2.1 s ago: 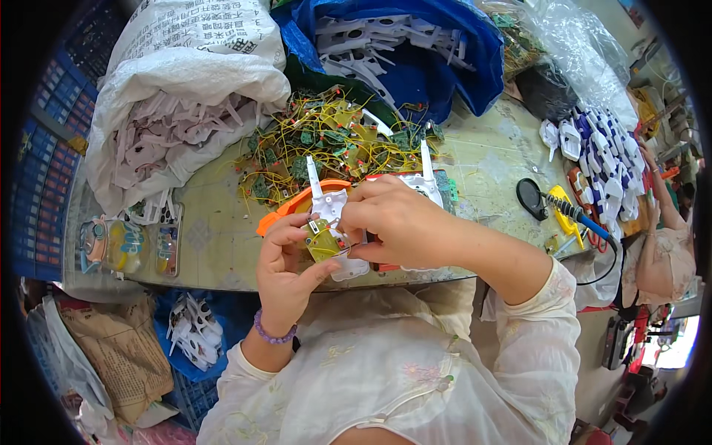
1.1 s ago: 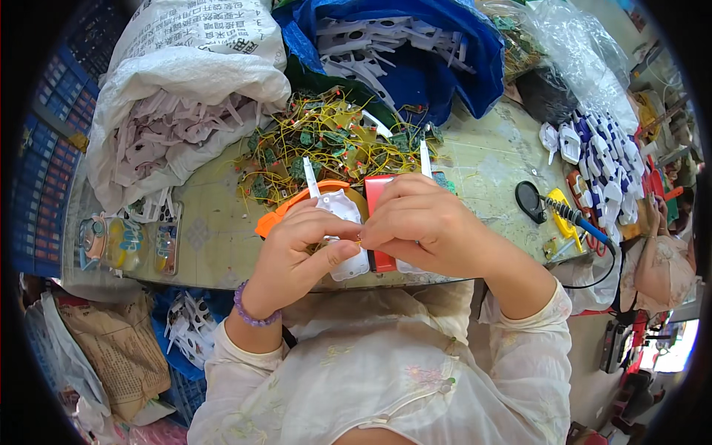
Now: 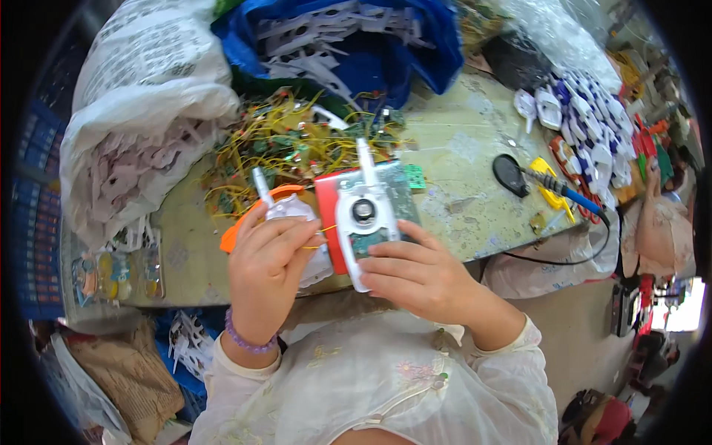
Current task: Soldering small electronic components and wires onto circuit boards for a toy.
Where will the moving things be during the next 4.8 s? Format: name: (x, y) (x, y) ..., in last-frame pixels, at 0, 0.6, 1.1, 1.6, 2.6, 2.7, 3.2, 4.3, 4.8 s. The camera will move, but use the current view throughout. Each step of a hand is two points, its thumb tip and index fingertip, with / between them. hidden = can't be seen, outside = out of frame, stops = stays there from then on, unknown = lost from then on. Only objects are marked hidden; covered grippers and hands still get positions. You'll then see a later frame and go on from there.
blue-handled soldering iron: (563, 190) (562, 191) (541, 253) (439, 279) (425, 274) (421, 272) (450, 277) (465, 212) (469, 212)
left hand: (307, 245)/(310, 226) (298, 247)/(299, 238) (331, 240)/(325, 234) (340, 244)/(336, 239) (341, 245)/(337, 241) (340, 245)/(336, 242) (340, 246)/(336, 243) (347, 256)/(340, 248) (347, 253)/(341, 248)
right hand: (378, 291)/(367, 277) (569, 186)/(574, 189) (578, 275)/(576, 266) (481, 350)/(481, 306) (466, 342)/(468, 302) (453, 332)/(461, 300) (497, 341)/(494, 298) (522, 185)/(512, 195) (527, 181)/(514, 195)

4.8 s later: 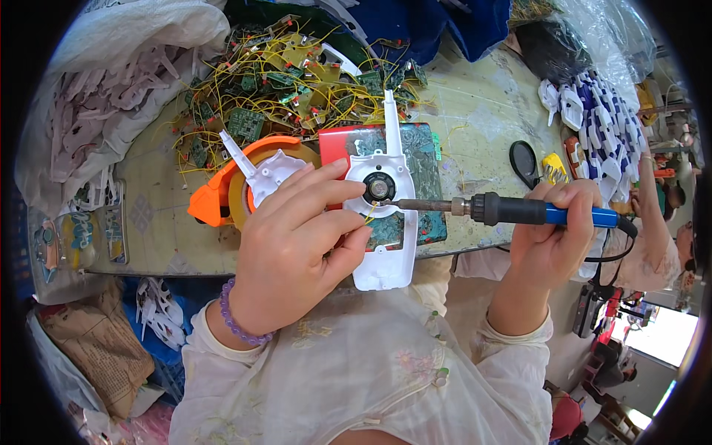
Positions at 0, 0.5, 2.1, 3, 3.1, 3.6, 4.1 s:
blue-handled soldering iron: (512, 210) (520, 212) (534, 259) (531, 253) (531, 253) (534, 247) (526, 248)
right hand: (584, 199)/(564, 207) (590, 197)/(571, 204) (574, 283)/(550, 262) (562, 286)/(543, 259) (559, 286)/(542, 258) (559, 275)/(539, 252) (557, 272)/(544, 251)

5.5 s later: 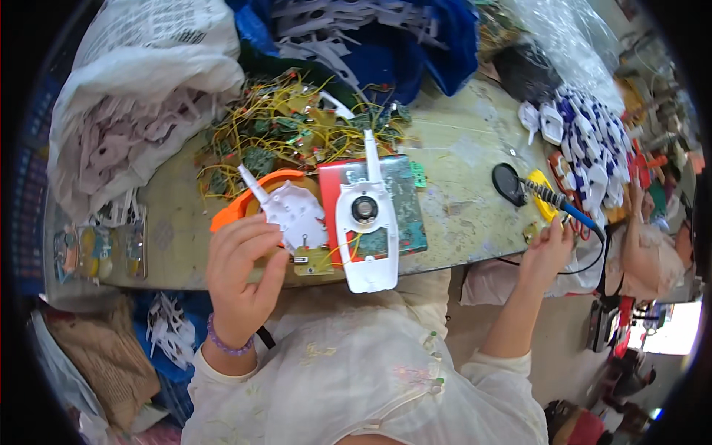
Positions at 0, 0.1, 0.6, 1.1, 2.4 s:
white toy casing with speaker: (367, 227) (367, 227) (354, 233) (299, 224) (283, 217)
small circuit board with yellow wires: (314, 261) (314, 261) (299, 263) (288, 228) hidden
white toy back shell with antenna: (294, 216) (294, 216) (294, 216) (285, 199) (262, 208)
left hand: (283, 255)/(278, 239) (294, 265)/(290, 252) (280, 280)/(287, 263) (265, 231)/(269, 212) (273, 223)/(241, 168)
right hand: (552, 213)/(559, 212) (515, 217)/(527, 209) (383, 176)/(362, 167) (358, 167)/(343, 155) (287, 236)/(276, 157)

